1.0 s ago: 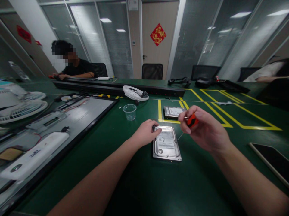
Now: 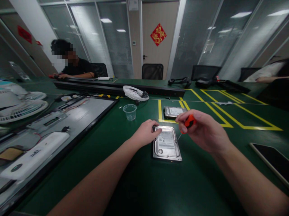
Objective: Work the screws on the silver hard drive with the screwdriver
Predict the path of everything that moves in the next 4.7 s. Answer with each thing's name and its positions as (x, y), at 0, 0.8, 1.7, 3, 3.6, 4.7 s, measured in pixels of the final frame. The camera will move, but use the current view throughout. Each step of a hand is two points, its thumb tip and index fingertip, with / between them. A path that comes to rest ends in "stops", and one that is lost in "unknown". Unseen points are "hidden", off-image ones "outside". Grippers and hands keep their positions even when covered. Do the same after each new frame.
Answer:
right hand: (192, 114)/(182, 119) (195, 109)/(185, 117) (193, 112)/(187, 118) (196, 108)/(187, 117) (193, 112)/(185, 113) (197, 108)/(186, 112)

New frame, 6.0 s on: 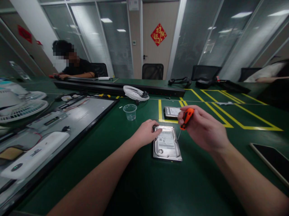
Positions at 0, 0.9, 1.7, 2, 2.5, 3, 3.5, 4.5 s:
right hand: (194, 109)/(184, 109) (194, 110)/(185, 105) (190, 115)/(191, 110) (192, 114)/(186, 109) (193, 111)/(184, 107) (190, 116)/(190, 110) (194, 117)/(194, 111) (196, 117)/(191, 111)

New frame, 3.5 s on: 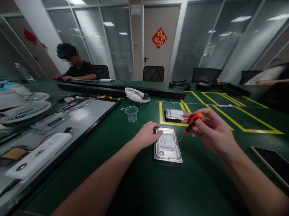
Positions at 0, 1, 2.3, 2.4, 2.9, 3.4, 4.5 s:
right hand: (194, 120)/(195, 115) (196, 120)/(191, 114) (196, 121)/(197, 117) (195, 122)/(199, 117) (197, 122)/(198, 118) (196, 123)/(195, 117) (200, 117)/(192, 113)

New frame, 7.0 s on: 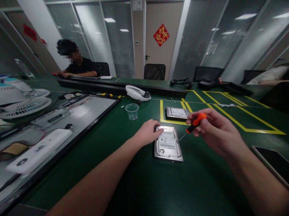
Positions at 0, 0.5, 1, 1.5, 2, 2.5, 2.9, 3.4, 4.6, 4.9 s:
right hand: (198, 120)/(197, 116) (202, 117)/(193, 111) (199, 120)/(194, 112) (198, 122)/(199, 114) (197, 122)/(200, 116) (197, 123)/(200, 117) (201, 118)/(195, 113) (202, 117)/(193, 111) (200, 120)/(196, 112) (199, 121)/(199, 117)

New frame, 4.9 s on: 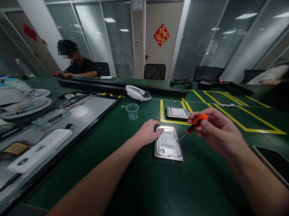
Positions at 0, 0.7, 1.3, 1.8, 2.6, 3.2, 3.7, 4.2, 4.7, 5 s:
right hand: (199, 121)/(200, 117) (200, 122)/(201, 118) (201, 120)/(195, 114) (202, 120)/(195, 112) (201, 121)/(195, 115) (204, 117)/(194, 112) (201, 121)/(197, 112) (197, 124)/(202, 119) (199, 122)/(197, 117) (197, 123)/(197, 114)

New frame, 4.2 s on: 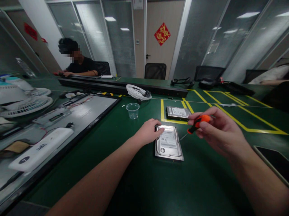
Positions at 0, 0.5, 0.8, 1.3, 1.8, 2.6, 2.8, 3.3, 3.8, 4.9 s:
right hand: (198, 124)/(203, 118) (200, 122)/(199, 117) (198, 123)/(199, 114) (199, 122)/(202, 119) (203, 119)/(196, 115) (199, 122)/(200, 119) (199, 124)/(203, 118) (199, 122)/(201, 118) (204, 116)/(194, 112) (202, 120)/(197, 111)

